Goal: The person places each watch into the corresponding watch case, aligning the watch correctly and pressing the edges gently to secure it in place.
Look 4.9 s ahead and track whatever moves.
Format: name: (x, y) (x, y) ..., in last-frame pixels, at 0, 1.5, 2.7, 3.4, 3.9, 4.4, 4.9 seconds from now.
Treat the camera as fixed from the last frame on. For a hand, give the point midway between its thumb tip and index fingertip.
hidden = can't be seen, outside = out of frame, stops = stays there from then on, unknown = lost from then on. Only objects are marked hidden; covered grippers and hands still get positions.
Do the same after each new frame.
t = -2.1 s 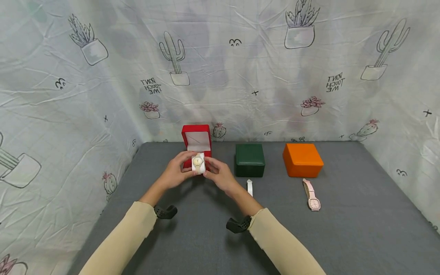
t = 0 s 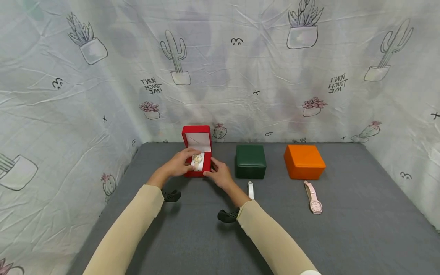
left hand: (196, 161) (191, 161) (183, 130) (185, 140) (187, 151) (186, 160) (187, 163)

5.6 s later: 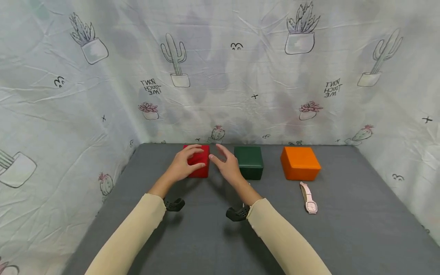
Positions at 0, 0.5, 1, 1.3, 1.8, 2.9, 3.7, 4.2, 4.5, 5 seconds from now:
left hand: (201, 158) (216, 157) (227, 159) (231, 160) (237, 162) (246, 166) stops
right hand: (210, 150) (225, 148) (238, 152) (244, 155) (251, 158) (255, 162) stops

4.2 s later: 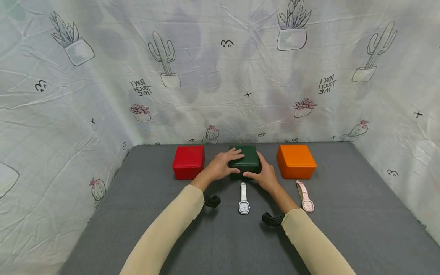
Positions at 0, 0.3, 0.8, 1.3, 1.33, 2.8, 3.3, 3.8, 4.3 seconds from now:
left hand: (240, 164) (241, 163) (241, 163) (241, 162) (241, 162) (233, 136) (235, 139) (233, 150) (237, 164)

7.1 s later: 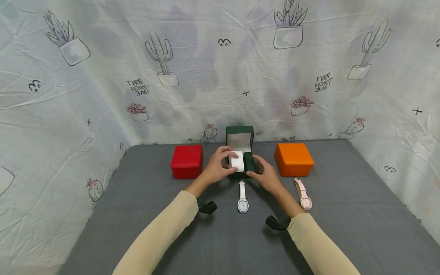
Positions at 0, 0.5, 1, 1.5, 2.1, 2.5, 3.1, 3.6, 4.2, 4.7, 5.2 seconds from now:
white watch cushion: (236, 162) (234, 167) (231, 174) (229, 178) (227, 182) (227, 185) (227, 188) (229, 189) (233, 188) (233, 187) (235, 184)
white wristwatch: (243, 200) (243, 200) (243, 200) (243, 200) (242, 201) (242, 203) (242, 208) (242, 201) (244, 196) (246, 191) (247, 189)
left hand: (236, 164) (232, 170) (228, 177) (226, 181) (224, 185) (224, 189) (225, 192) (226, 192) (230, 192) (231, 192) (234, 188)
right hand: (248, 164) (249, 167) (247, 177) (242, 193) (238, 198) (237, 201) (237, 201) (240, 192) (243, 188) (245, 180) (245, 181)

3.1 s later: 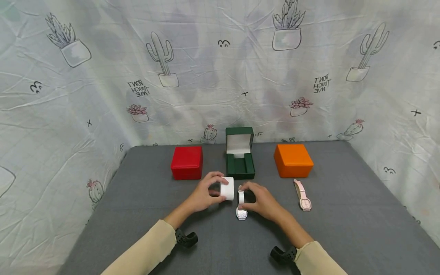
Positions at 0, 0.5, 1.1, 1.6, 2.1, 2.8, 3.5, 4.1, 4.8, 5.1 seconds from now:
white watch cushion: (227, 189) (228, 189) (232, 188) (233, 187) (235, 185) (236, 185) (238, 184) (239, 186) (242, 187) (243, 185)
white wristwatch: (241, 209) (242, 201) (244, 196) (246, 191) (246, 189) (243, 184) stops
left hand: (224, 192) (225, 192) (230, 193) (231, 192) (233, 189) (237, 189) (236, 189) (236, 191) (239, 189) (239, 187)
right hand: (237, 202) (240, 193) (242, 188) (244, 181) stops

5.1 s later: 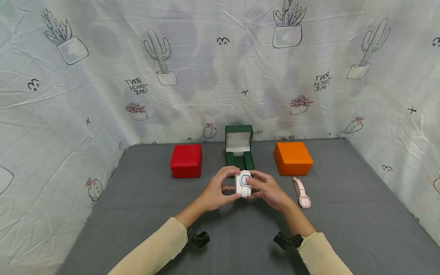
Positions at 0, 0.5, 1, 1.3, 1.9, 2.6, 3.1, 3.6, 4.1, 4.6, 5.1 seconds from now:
white watch cushion: (243, 184) (244, 185) (244, 184) (242, 182) (242, 174) (242, 168) (241, 165) (240, 161) stops
white wristwatch: (245, 183) (246, 183) (246, 184) (244, 181) (244, 172) (244, 167) (242, 164) (241, 159) (242, 156) (242, 159) (242, 160)
left hand: (239, 186) (240, 186) (241, 186) (239, 184) (238, 175) (239, 170) (237, 166) (236, 161) stops
right hand: (243, 177) (244, 179) (244, 179) (244, 177) (244, 172) (244, 166) (243, 163) (245, 160) (245, 159) (245, 159) (250, 158)

